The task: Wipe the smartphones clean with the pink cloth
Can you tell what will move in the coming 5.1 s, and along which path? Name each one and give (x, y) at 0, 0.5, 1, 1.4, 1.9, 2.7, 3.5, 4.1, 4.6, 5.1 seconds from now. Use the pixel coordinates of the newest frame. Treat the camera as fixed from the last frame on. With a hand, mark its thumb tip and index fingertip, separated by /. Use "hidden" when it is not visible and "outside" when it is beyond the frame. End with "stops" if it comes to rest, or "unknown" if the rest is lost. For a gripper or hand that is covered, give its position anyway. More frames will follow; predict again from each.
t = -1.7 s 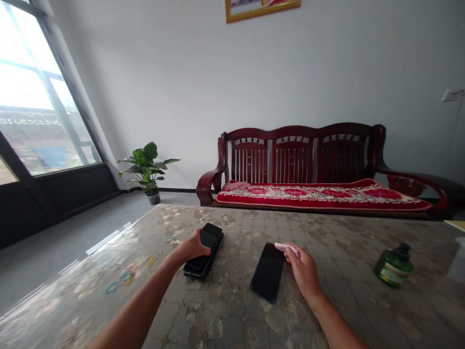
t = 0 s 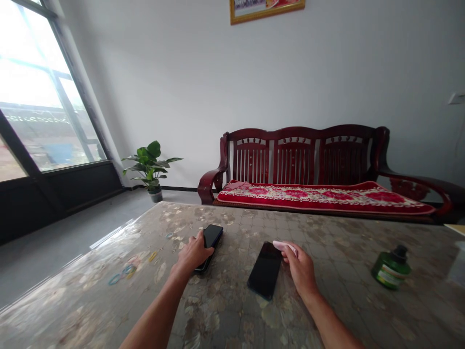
pink cloth: (285, 247) (286, 246) (273, 251) (270, 254) (266, 250) (271, 258) (278, 257) (274, 255) (268, 251) (265, 238)
smartphone with shiny light blue back: (265, 270) (265, 270) (266, 270) (269, 272) (271, 276) (271, 272) (272, 271) (270, 269) (270, 267) (267, 255)
left hand: (211, 248)/(202, 232) (214, 241)/(204, 226) (256, 295)/(263, 273) (262, 298)/(268, 290) (265, 296)/(267, 294) (265, 295)/(270, 293) (266, 297)/(271, 290) (264, 295)/(271, 290) (263, 291)/(268, 287) (264, 275)/(268, 272)
right hand: (285, 244)/(281, 243) (288, 243)/(283, 240) (276, 256)/(267, 247) (271, 265)/(263, 252) (270, 260)/(261, 246) (284, 272)/(265, 256) (289, 272)/(273, 255) (284, 269)/(269, 252) (277, 264)/(262, 249) (272, 247)/(257, 233)

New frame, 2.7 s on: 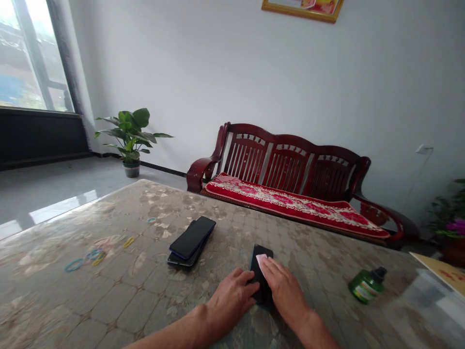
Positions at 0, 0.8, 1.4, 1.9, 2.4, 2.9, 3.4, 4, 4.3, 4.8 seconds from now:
pink cloth: (262, 261) (269, 261) (265, 258) (260, 254) (258, 240) (257, 242) (258, 250) (258, 249) (256, 248) (263, 255)
smartphone with shiny light blue back: (262, 275) (262, 275) (261, 273) (260, 270) (259, 257) stops
left hand: (255, 299)/(259, 298) (255, 302)/(261, 295) (254, 300)/(261, 295) (253, 295)/(258, 291) (254, 278)/(258, 275) (256, 276)/(260, 270) (256, 275)/(260, 271) (256, 276)/(257, 274) (256, 276)/(258, 272) (255, 276)/(258, 270)
right hand: (273, 277)/(256, 259) (278, 277)/(263, 258) (274, 274)/(260, 255) (268, 268)/(254, 251) (264, 251)/(251, 234) (262, 251)/(251, 239) (263, 261)/(254, 262) (259, 242)/(255, 241) (260, 250)/(253, 250) (270, 260)/(260, 256)

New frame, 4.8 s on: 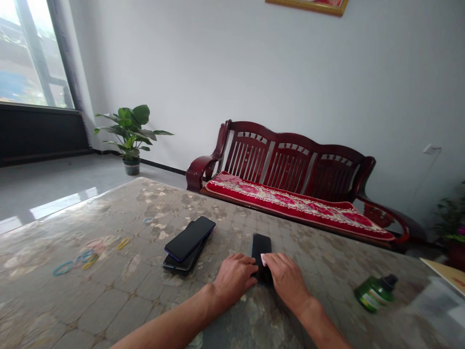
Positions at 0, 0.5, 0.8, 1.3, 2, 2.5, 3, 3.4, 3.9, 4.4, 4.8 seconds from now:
pink cloth: (264, 259) (267, 244) (266, 261) (261, 262) (258, 257) (255, 258) (257, 268) (265, 261) (268, 257) (268, 269) (262, 269)
right hand: (271, 264)/(261, 260) (273, 248)/(263, 247) (273, 265)/(262, 261) (265, 267)/(258, 267) (261, 258)/(256, 262) (259, 258)/(254, 263) (260, 269)/(255, 273) (269, 263)/(264, 267) (273, 259)/(266, 262) (272, 272)/(267, 276) (267, 271)/(262, 277)

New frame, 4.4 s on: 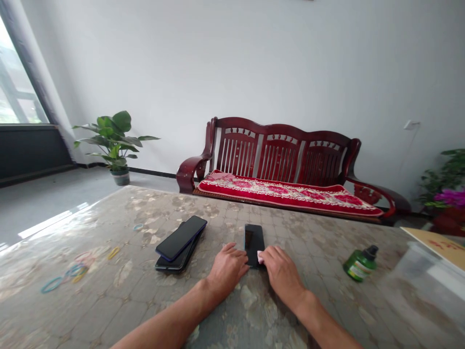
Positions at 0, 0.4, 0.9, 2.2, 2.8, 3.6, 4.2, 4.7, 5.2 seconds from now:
pink cloth: (261, 257) (255, 257) (250, 260) (259, 256) (252, 261) (266, 255) (270, 249) (264, 251) (274, 241)
left hand: (247, 267)/(248, 267) (247, 266)/(247, 268) (246, 264)/(244, 268) (246, 263)/(246, 266) (244, 262)/(253, 253) (258, 278)/(253, 257) (264, 260)/(257, 242) (242, 259)/(249, 256) (243, 258)/(247, 255)
right hand: (265, 259)/(260, 263) (259, 259)/(255, 264) (255, 263)/(250, 268) (265, 258)/(258, 263) (261, 264)/(253, 269) (271, 257)/(263, 257) (273, 247)/(267, 244) (272, 256)/(262, 247) (281, 246)/(270, 240)

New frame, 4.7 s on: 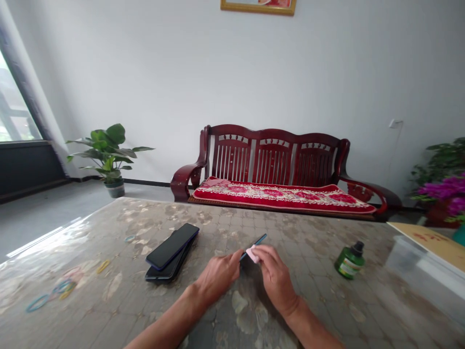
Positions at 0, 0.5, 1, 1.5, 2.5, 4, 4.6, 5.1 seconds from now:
pink cloth: (253, 254) (264, 244) (251, 248) (246, 254) (266, 247) (275, 242) (277, 241) (282, 230)
smartphone with shiny light blue back: (249, 252) (248, 256) (247, 254) (249, 254) (250, 258) (256, 254) (261, 249) (260, 247)
left hand: (234, 265)/(241, 261) (234, 263)/(239, 260) (235, 260)/(241, 256) (236, 261)/(241, 257) (239, 262)/(245, 258) (240, 257)/(243, 256) (257, 251)/(255, 252) (254, 251)/(254, 255)
right hand: (261, 258)/(251, 251) (270, 248)/(260, 243) (255, 250)/(248, 248) (248, 255)/(241, 253) (272, 248)/(263, 246) (279, 244)/(272, 239) (278, 243)/(275, 240) (284, 232)/(281, 228)

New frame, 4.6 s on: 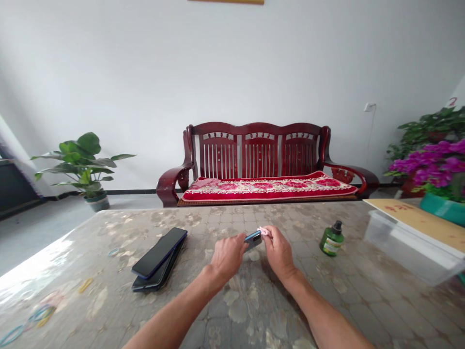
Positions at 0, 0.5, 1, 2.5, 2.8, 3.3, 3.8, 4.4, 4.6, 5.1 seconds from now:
pink cloth: (264, 232) (265, 221) (253, 228) (250, 225) (250, 227) (249, 234) (249, 231) (237, 249) (253, 244) (231, 249)
smartphone with shiny light blue back: (249, 241) (248, 240) (243, 241) (237, 240) (236, 241) (234, 245) (240, 246) (235, 253) (240, 254) (242, 250)
left hand: (245, 245)/(244, 246) (241, 245)/(242, 249) (238, 245)/(241, 242) (239, 242)/(237, 228) (238, 238)/(239, 233) (231, 232)/(228, 229) (231, 236)/(235, 227) (228, 255)/(226, 257) stops
right hand: (264, 234)/(262, 231) (266, 222)/(264, 219) (258, 231)/(248, 225) (252, 230)/(248, 221) (250, 231)/(248, 222) (245, 239)/(243, 230) (250, 236)/(242, 226) (242, 250)/(234, 245) (257, 244)/(249, 238) (237, 254)/(226, 245)

